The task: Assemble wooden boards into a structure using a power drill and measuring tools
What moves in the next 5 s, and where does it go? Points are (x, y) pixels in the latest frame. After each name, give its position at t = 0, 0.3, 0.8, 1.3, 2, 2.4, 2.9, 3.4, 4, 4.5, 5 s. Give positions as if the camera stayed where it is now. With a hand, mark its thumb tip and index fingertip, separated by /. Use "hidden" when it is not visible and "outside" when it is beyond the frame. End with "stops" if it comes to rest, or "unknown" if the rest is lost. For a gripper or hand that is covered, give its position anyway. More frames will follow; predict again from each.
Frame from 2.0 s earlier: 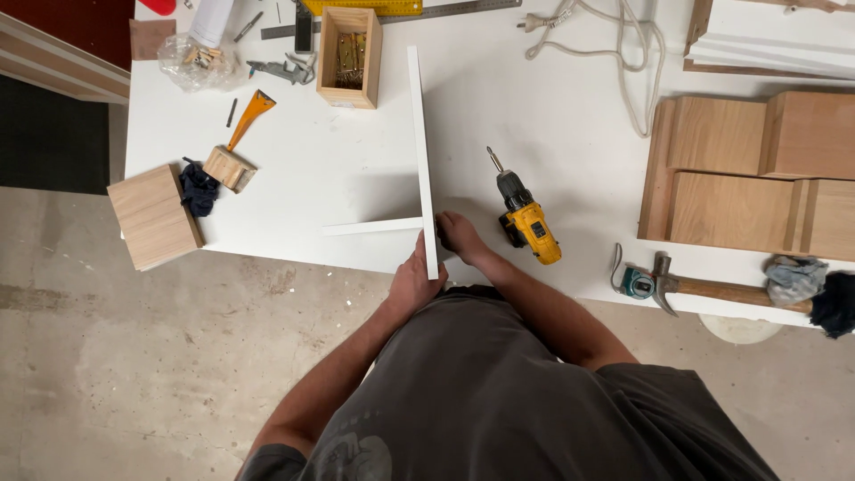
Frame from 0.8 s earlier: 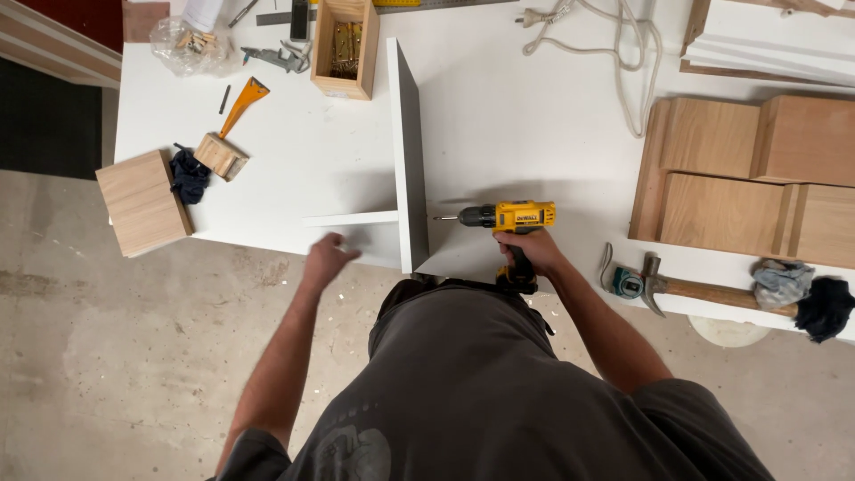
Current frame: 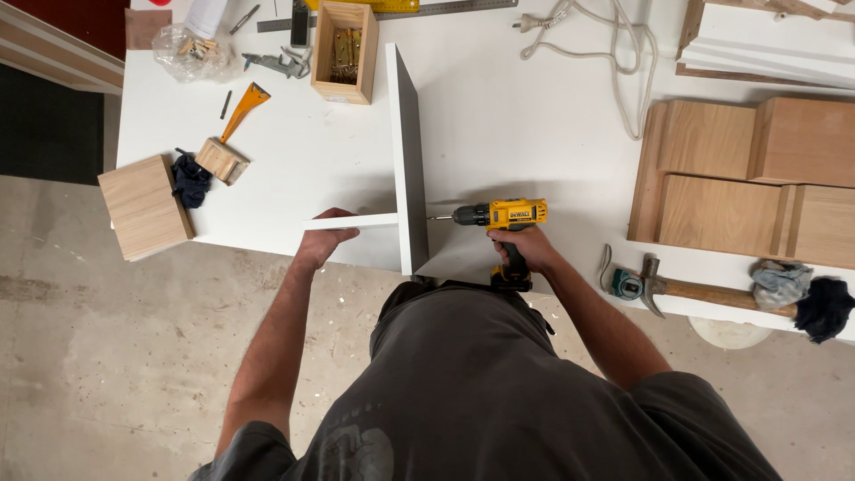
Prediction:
yellow cordless drill: (508, 218) (508, 216) (507, 215) (506, 215) (504, 214) (502, 215) (500, 218) (499, 217) (528, 225) (552, 224) (545, 224)
joined dark grey and white boards: (403, 182) (404, 181) (405, 182) (406, 181) (406, 179) (407, 179) (407, 179) (407, 179) (409, 181) (407, 179) (426, 185)
right hand: (488, 233)/(496, 239) (488, 231)/(497, 236) (488, 230)/(497, 236) (484, 230)/(493, 235) (483, 231)/(491, 235) (481, 230)/(490, 236) (479, 232)/(486, 237) (477, 233)/(488, 240) (508, 230)/(515, 249) (529, 222)/(545, 219) (447, 266)/(455, 249)

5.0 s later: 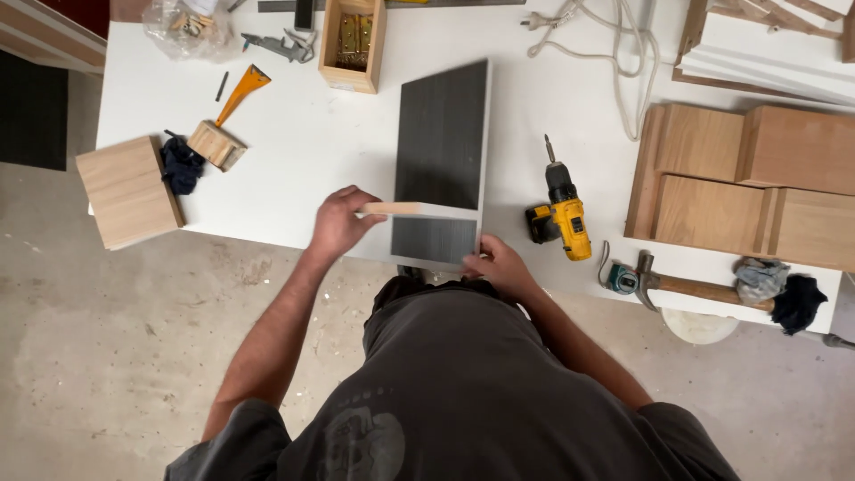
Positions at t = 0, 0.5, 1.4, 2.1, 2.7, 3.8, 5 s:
long steel ruler: (401, 3) (401, 3) (401, 3) (401, 3) (401, 3) (398, 33) (417, 319)
left hand: (384, 219)/(380, 204) (412, 210)/(406, 208) (212, 177)/(267, 162) (404, 215)/(390, 197) (335, 237)/(319, 204) (278, 22)/(270, 5) (395, 151)/(411, 150)
right hand: (466, 257)/(471, 241) (465, 238)/(471, 244) (516, 238)/(497, 242) (473, 204)/(482, 208) (352, 268)/(324, 247) (419, 30)/(428, 22) (397, 282)/(402, 283)

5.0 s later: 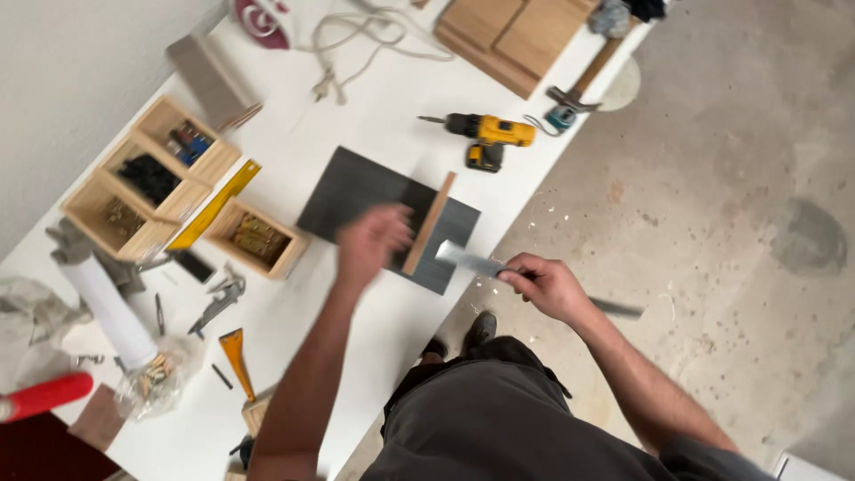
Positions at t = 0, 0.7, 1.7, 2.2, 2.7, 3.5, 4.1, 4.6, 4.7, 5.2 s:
joined dark grey and white boards: (398, 218) (448, 231) (453, 215) (454, 215) (453, 216) (455, 216) (468, 213) (471, 195) (470, 189) (421, 233)
long steel ruler: (538, 281) (612, 282) (613, 245) (610, 245) (603, 271) (584, 302) (642, 290) (505, 109) (495, 104) (513, 108)
left hand: (391, 221)/(397, 209) (477, 226)/(486, 212) (489, 214)/(498, 200) (489, 213)/(501, 196) (489, 213)/(496, 204) (493, 215)/(501, 202) (496, 209)/(498, 211) (511, 210)/(500, 201) (495, 217)/(477, 206) (387, 287)/(374, 286)
right hand: (501, 277)/(504, 274) (534, 246)/(534, 247) (544, 233)/(541, 229) (542, 235)/(539, 229) (533, 274)/(525, 270) (513, 295)/(508, 294) (584, 232)/(584, 220) (508, 120)/(503, 109) (496, 114)/(489, 104) (528, 128)/(532, 122)

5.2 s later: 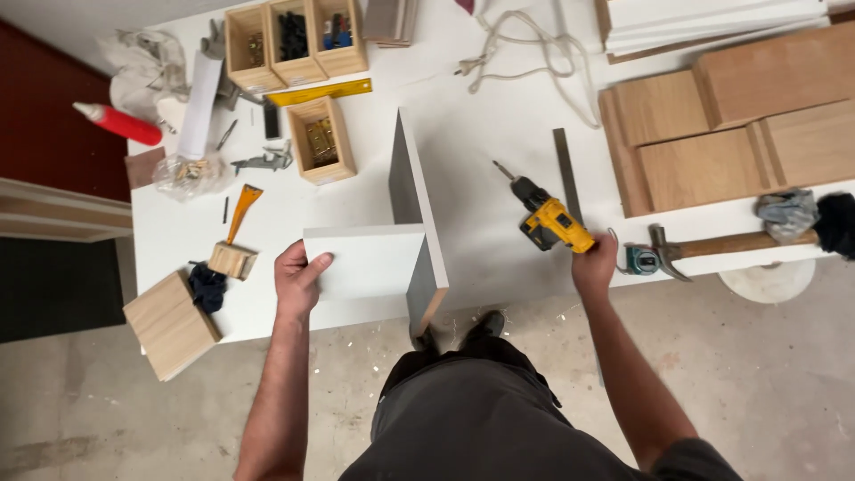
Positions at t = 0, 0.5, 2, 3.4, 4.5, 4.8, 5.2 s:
yellow cordless drill: (552, 220) (552, 220) (545, 233) (510, 277) stops
joined dark grey and white boards: (401, 240) (373, 245) (371, 205) stops
long steel ruler: (574, 214) (578, 264) stops
left hand: (327, 255)/(320, 245) (305, 204)/(308, 202) (378, 258)/(376, 247) (386, 256)/(386, 249) (388, 254)/(381, 241) stops
right hand: (581, 240)/(588, 239) (397, 320)/(425, 282) (519, 224)/(510, 254) (478, 282)/(489, 317) (483, 281)/(492, 312) stops

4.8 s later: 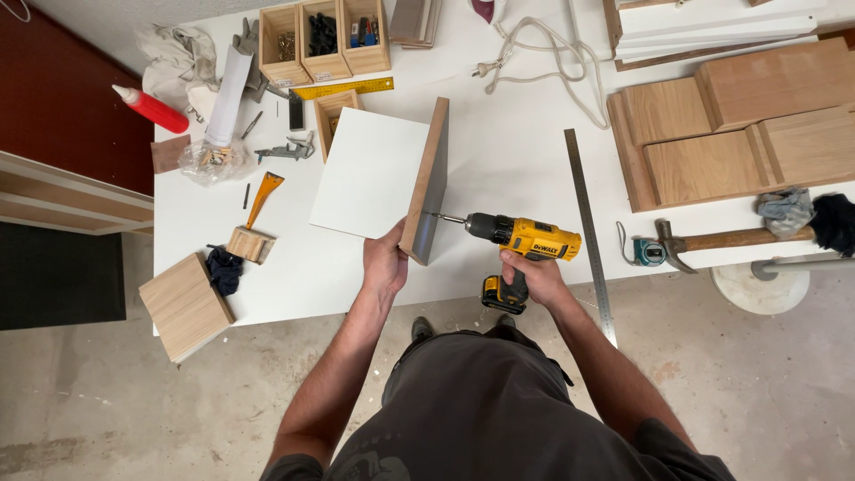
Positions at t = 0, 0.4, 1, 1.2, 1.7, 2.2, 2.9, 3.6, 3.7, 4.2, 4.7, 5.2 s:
yellow cordless drill: (529, 242) (530, 243) (531, 241) (531, 243) (530, 245) (527, 245) (524, 245) (521, 246) (522, 246) (536, 250) (556, 215) (551, 220)
joined dark grey and white boards: (394, 178) (394, 178) (396, 178) (395, 178) (394, 179) (394, 179) (395, 178) (396, 179) (396, 178) (394, 177) (421, 168) (416, 231)
left hand: (410, 225)/(402, 213) (410, 225)/(401, 212) (412, 225)/(402, 212) (411, 225)/(401, 212) (409, 225)/(404, 214) (410, 224)/(406, 215) (410, 226)/(405, 215) (411, 225)/(408, 216) (410, 226)/(407, 216) (407, 221)/(404, 211) (408, 195)/(400, 191) (422, 261)/(414, 262)
right hand: (501, 246)/(511, 277) (503, 248)/(512, 276) (504, 249)/(503, 269) (501, 252)/(501, 270) (497, 251)/(506, 278) (495, 252)/(507, 279) (493, 250)/(504, 277) (490, 249)/(502, 277) (490, 249)/(502, 277) (514, 244)/(518, 248) (535, 211)/(545, 209) (581, 271)/(609, 275)

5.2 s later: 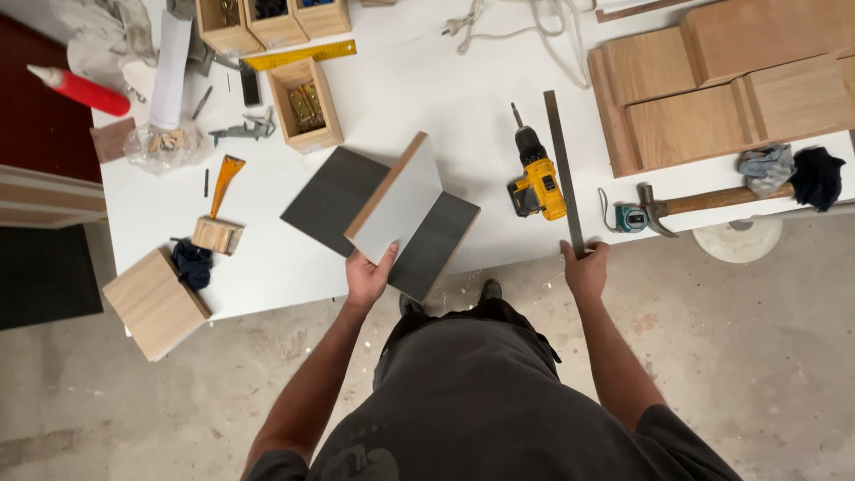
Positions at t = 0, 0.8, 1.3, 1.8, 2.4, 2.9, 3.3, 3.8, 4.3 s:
joined dark grey and white boards: (386, 216) (361, 239) stops
long steel ruler: (569, 200) (483, 407) (438, 389) (435, 386) (419, 378) (473, 343) (474, 341) (472, 341) (428, 386)
left hand: (395, 248)/(387, 249) (361, 306)/(368, 271) (352, 301)/(367, 282) (371, 295)/(365, 282) (368, 295)/(362, 284) (366, 298)/(361, 284) (367, 298)/(363, 284) (366, 301)/(363, 283) (367, 308)/(361, 284)
right hand: (561, 243)/(589, 245) (541, 384)/(530, 375) (459, 386)/(463, 396) (439, 371)/(450, 384) (407, 341)/(419, 355) (458, 292)/(470, 305) (457, 291)/(470, 303) (455, 293)/(469, 307) (408, 336)/(421, 351)

